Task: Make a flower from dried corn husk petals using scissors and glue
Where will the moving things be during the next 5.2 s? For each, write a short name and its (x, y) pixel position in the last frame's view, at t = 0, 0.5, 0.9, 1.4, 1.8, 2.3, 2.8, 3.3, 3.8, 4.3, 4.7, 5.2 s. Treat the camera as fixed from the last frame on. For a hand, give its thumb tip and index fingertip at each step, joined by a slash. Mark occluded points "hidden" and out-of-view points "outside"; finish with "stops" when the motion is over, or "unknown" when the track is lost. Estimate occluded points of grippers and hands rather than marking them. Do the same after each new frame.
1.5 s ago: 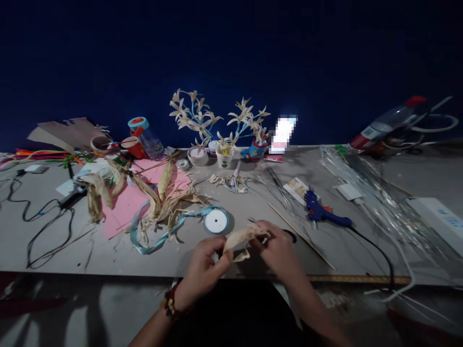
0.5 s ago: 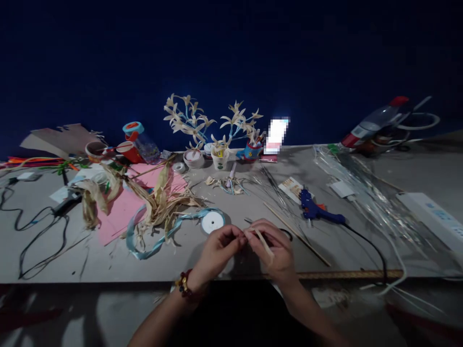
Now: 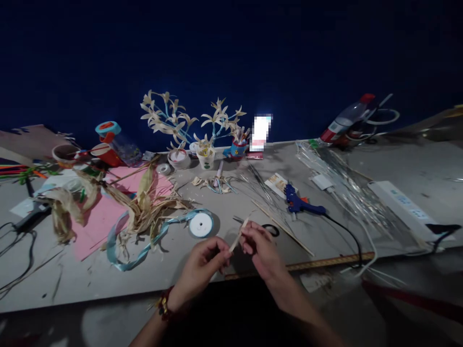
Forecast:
narrow corn husk strip: (239, 236) (235, 286) (251, 277) (259, 271) (264, 268) (268, 247) (223, 259) (236, 241) (222, 258) (225, 259) (225, 251) (220, 258)
thin wooden stick: (282, 227) (278, 224) (283, 220) (233, 246) (231, 253) (230, 260) (231, 267) (230, 262) (232, 265) (246, 266) (240, 260) (231, 275)
left hand: (232, 249)/(228, 257) (220, 242)/(217, 250) (222, 238)/(216, 247) (226, 242)/(223, 250) (223, 250)/(222, 258) (216, 254)/(214, 262) (219, 260)/(217, 267) (216, 255)/(214, 261) (215, 260)/(214, 268) (209, 261)/(206, 267) (210, 256)/(210, 262) (216, 265)/(216, 271)
right hand: (241, 229)/(247, 237) (270, 221)/(269, 221) (281, 218)/(282, 221) (229, 244)/(232, 252) (223, 247)/(230, 259) (228, 245)/(229, 261) (223, 254)/(230, 265) (229, 250)/(228, 263) (224, 252)/(228, 273) (238, 251)/(245, 271) (236, 248)/(233, 263) (219, 258)/(226, 279)

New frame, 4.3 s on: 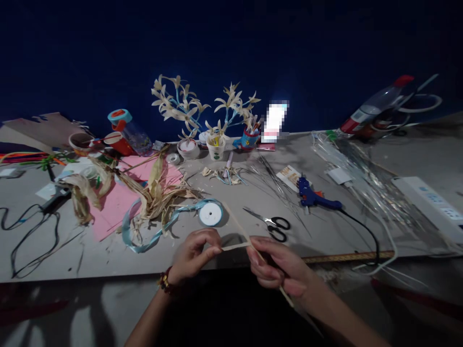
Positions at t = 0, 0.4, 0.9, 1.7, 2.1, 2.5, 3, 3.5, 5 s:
narrow corn husk strip: (236, 247) (237, 239) (232, 246) (242, 235) (233, 256) (246, 249) (243, 243) (239, 252) (239, 252)
thin wooden stick: (260, 254) (253, 248) (243, 262) (241, 253) (246, 266) (281, 264) (243, 254) (269, 269) (267, 268)
left hand: (220, 248)/(217, 254) (221, 243)/(220, 249) (227, 252)/(227, 257) (229, 246)/(228, 248) (226, 260)/(227, 262) (224, 251)/(222, 256) (233, 255)/(234, 255) (223, 253)/(222, 258) (219, 250)/(219, 255)
right hand: (251, 240)/(257, 260) (249, 237)/(244, 252) (231, 245)/(237, 266) (234, 247)/(237, 262) (235, 252)/(244, 272) (270, 243)/(276, 268) (237, 250)/(241, 269) (258, 253)/(268, 276) (259, 254)/(273, 277)

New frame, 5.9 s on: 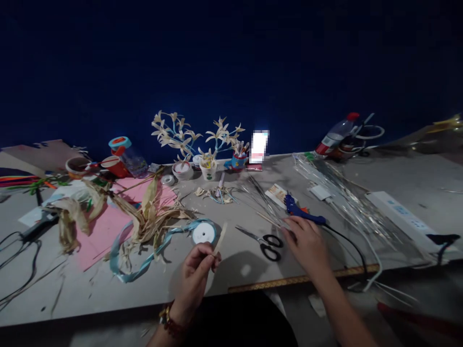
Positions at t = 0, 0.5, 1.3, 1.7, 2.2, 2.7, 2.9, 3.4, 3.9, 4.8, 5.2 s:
narrow corn husk strip: (220, 241) (217, 250) (186, 243) (184, 245) (181, 254) (173, 258) (173, 258) (179, 257) (182, 253) (189, 256) (190, 255)
black-handled scissors: (261, 241) (261, 241) (261, 240) (229, 264) (211, 277) (206, 281) (206, 280) (210, 281) (214, 277) (212, 275) (221, 268)
left hand: (211, 254)/(211, 257) (213, 266)/(215, 261) (191, 245)/(188, 249) (189, 245)/(187, 251) (192, 254)/(188, 262) (186, 258)/(183, 268) (186, 259)/(182, 269) (191, 260)/(189, 266) (192, 256)/(191, 261) (196, 255)/(194, 258) (201, 257)/(199, 261)
right hand: (283, 228)/(280, 224) (221, 261)/(221, 267) (271, 246)/(272, 245) (233, 281)/(231, 276) (216, 303)/(216, 293) (206, 305)/(217, 295) (204, 303)/(219, 296) (209, 311)/(223, 301) (213, 300)/(224, 296) (213, 297)/(220, 292) (219, 290)/(225, 285)

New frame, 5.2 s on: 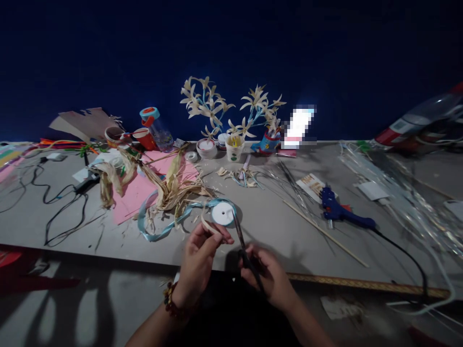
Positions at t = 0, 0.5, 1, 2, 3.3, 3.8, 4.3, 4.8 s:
narrow corn husk strip: (212, 229) (231, 229) (236, 230) (228, 233) (228, 243) (227, 234) stops
black-handled scissors: (243, 249) (248, 260) (247, 257) (242, 255) (259, 228) (246, 259) stops
left hand: (222, 233)/(221, 237) (232, 241)/(229, 245) (237, 239)/(234, 243) (228, 237)/(225, 242) (230, 240)/(226, 246) (230, 235)/(229, 243) (228, 236)/(226, 242) (227, 237)/(224, 244)
right hand: (239, 269)/(244, 266) (247, 285)/(254, 283) (244, 275)/(256, 278) (236, 270)/(251, 273) (238, 252)/(244, 243) (242, 288)/(256, 281) (241, 287)/(255, 284) (240, 284)/(257, 283)

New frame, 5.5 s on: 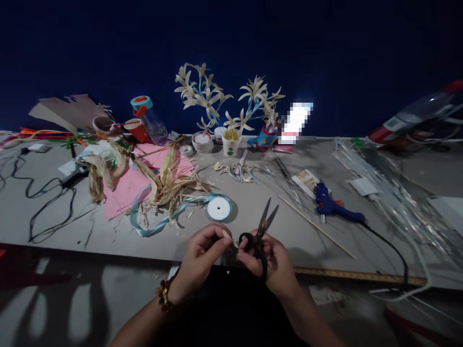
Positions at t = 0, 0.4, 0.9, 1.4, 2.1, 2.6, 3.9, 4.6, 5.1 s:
narrow corn husk strip: (231, 241) (234, 242) (229, 234) (228, 233) (227, 233) (229, 237) (231, 243) (229, 242) (223, 247)
black-handled scissors: (259, 235) (254, 233) (244, 250) (243, 255) (243, 256) (251, 251) (249, 258) (246, 257) (246, 251)
left hand: (229, 238)/(228, 247) (230, 240)/(230, 245) (229, 232)/(227, 239) (227, 232)/(226, 239) (226, 232)/(224, 240) (226, 231)/(224, 239) (231, 240)/(230, 249) (231, 239)/(229, 249) (220, 240)/(219, 250)
right hand: (234, 254)/(241, 248) (234, 253)/(239, 252) (236, 268)/(246, 268) (239, 278)/(252, 276) (238, 279)/(254, 274) (241, 266)/(254, 268) (244, 284)/(251, 268) (241, 280)/(253, 269) (242, 265)/(251, 255)

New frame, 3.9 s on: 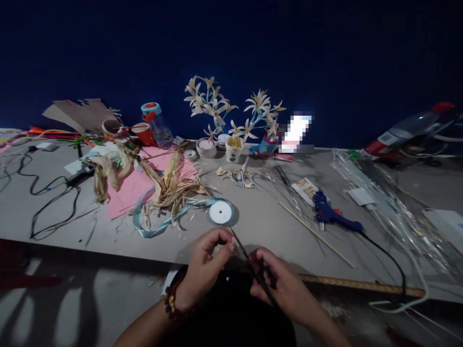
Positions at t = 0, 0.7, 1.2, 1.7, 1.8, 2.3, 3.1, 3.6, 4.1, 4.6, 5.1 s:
narrow corn husk strip: (233, 245) (231, 244) (225, 248) (234, 244) (236, 245) (242, 245) (237, 236) (242, 245) (242, 246) (245, 248) (259, 243)
black-handled scissors: (250, 260) (247, 260) (247, 254) (272, 229) (271, 232) (252, 219) (253, 221) (276, 223) stops
left hand: (233, 242)/(232, 251) (233, 241)/(231, 250) (222, 241)/(221, 251) (233, 240)/(230, 245) (234, 239)/(232, 246) (239, 239)/(235, 245) (234, 236)/(232, 241) (241, 245)/(239, 251) (238, 248)/(240, 255) (240, 248)/(243, 248) (225, 235)/(230, 238)
right hand: (245, 286)/(251, 271) (242, 282)/(253, 272) (242, 268)/(252, 259) (271, 239)/(278, 236) (272, 240)/(277, 236) (259, 250)/(248, 249) (255, 239)/(249, 231) (249, 244)/(250, 250) (250, 251)/(245, 255) (252, 246)/(252, 254) (264, 244)/(264, 250)

